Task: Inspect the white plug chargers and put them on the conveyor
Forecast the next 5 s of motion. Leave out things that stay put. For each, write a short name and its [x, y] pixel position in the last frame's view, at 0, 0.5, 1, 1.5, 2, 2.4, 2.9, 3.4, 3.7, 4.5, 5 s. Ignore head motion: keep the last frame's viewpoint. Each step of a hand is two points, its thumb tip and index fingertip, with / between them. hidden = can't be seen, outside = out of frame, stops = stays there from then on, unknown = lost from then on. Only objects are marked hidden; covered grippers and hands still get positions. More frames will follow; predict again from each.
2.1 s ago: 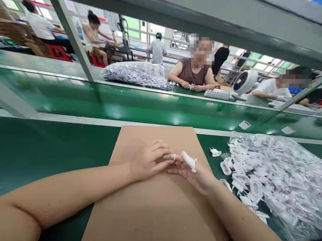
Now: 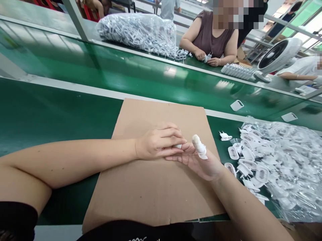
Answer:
white charger body: [237, 105] [237, 105] [237, 105] [237, 105] [237, 105] [237, 105] [214, 109] [178, 145] [173, 141] [167, 140] [165, 142]
white two-pin plug cap: [225, 137] [225, 137] [225, 137] [222, 135] [220, 134] [228, 119] [231, 118] [193, 132] [185, 135] [175, 137] [170, 140]
left hand: [182, 150]/[187, 145] [182, 154]/[189, 147] [183, 153]/[193, 145] [180, 141]/[187, 124] [185, 120]/[180, 120] [209, 103]/[201, 91] [197, 109]/[199, 102] [180, 150]/[183, 129] [180, 145]/[180, 139] [181, 146]/[179, 141] [180, 145]/[177, 141]
right hand: [195, 133]/[178, 151] [189, 143]/[166, 151] [191, 144]/[172, 156] [217, 125]/[212, 119] [226, 139]/[221, 131] [228, 121]/[227, 112] [233, 122]/[232, 112] [196, 130]/[195, 126] [195, 137]/[191, 127] [186, 138]/[182, 131] [183, 139]/[178, 134]

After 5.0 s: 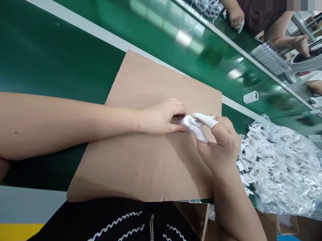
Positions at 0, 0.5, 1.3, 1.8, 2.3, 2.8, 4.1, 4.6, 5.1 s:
white charger body: [184, 123] [187, 124] [244, 138] [192, 41] [187, 15] hidden hidden hidden hidden
white two-pin plug cap: hidden [193, 123] [239, 131] [196, 32] outside hidden hidden hidden hidden
left hand: [189, 130]/[185, 124] [189, 130]/[185, 125] [194, 128]/[191, 123] [181, 49]/[176, 43] [184, 50]/[178, 28] [198, 125]/[201, 123] [186, 135]/[184, 128] [183, 133]/[183, 128] [196, 127]/[203, 122]
right hand: [197, 123]/[194, 116] [199, 122]/[198, 121] [192, 123]/[191, 108] [206, 118]/[198, 107] [198, 130]/[186, 113] [179, 134]/[177, 130] unknown

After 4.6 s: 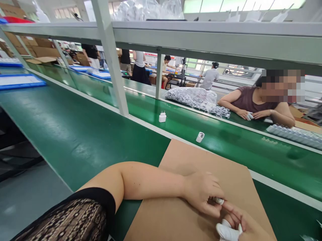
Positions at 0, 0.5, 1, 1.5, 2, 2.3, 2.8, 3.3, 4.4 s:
white charger body: [200, 137] [200, 137] [200, 137] [185, 127] [217, 182] [225, 198] [228, 193] [213, 184] [205, 186]
white two-pin plug cap: outside outside outside outside [269, 202] [250, 189] [235, 193] [218, 189] [215, 189]
left hand: [218, 209]/[217, 202] [227, 199]/[233, 196] [216, 168]/[212, 156] [189, 126]/[183, 127] [214, 180]/[213, 179] [220, 207]/[219, 180] [220, 203]/[218, 194] [222, 204]/[218, 199] [221, 204]/[215, 199]

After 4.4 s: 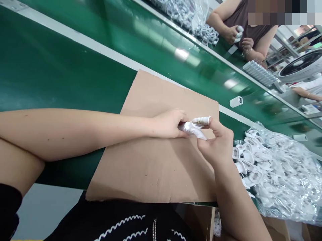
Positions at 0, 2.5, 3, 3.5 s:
white charger body: [183, 127] hidden [184, 140] [194, 138]
white two-pin plug cap: [189, 126] hidden hidden [199, 134]

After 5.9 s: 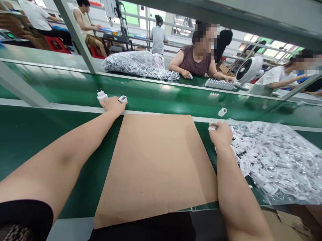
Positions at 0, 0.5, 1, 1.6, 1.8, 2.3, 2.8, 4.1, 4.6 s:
white charger body: [123, 100] [162, 135] [160, 132] [166, 141] [166, 142] [165, 141] [163, 142] [162, 142] [135, 104]
white two-pin plug cap: [212, 129] [171, 140] [177, 143] [173, 133] [171, 136] [163, 139] [160, 140] [161, 139] [138, 100]
white two-pin plug cap: hidden [194, 170] [194, 170] [194, 170] [194, 170] [194, 170] [194, 170] [194, 170] [198, 177]
left hand: [130, 102]/[124, 103] [168, 138]/[164, 137] [165, 136]/[161, 135] [170, 147]/[168, 144] [170, 149]/[168, 144] [171, 148]/[168, 144] [171, 148]/[169, 144] [171, 147]/[169, 144] [143, 109]/[140, 105]
right hand: [211, 131]/[209, 126] [179, 136]/[179, 129] [178, 144]/[173, 140] [175, 135]/[176, 131] [175, 135]/[177, 132] [174, 141]/[167, 133] [172, 141]/[168, 134] [172, 141]/[167, 139] [199, 179]/[189, 174]

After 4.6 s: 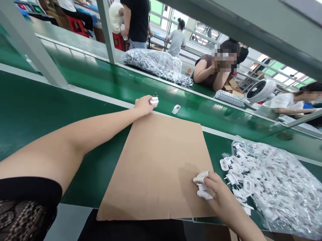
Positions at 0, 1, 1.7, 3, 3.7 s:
white charger body: [153, 102] [137, 95] [137, 95] [137, 95] hidden
white two-pin plug cap: [155, 99] [137, 91] [137, 91] hidden hidden
white charger body: [176, 109] [180, 126] [176, 145] [172, 148] [178, 141]
white two-pin plug cap: [202, 187] [195, 138] [187, 143] [179, 148] [189, 143]
left hand: [156, 108]/[154, 103] [178, 128]/[175, 126] [179, 158]/[179, 153] [181, 156]/[179, 152] [179, 150]/[186, 138]
right hand: [203, 189]/[193, 183] [195, 139]/[192, 138] [189, 141]/[192, 141] [180, 151]/[183, 144] [184, 150]/[187, 140]

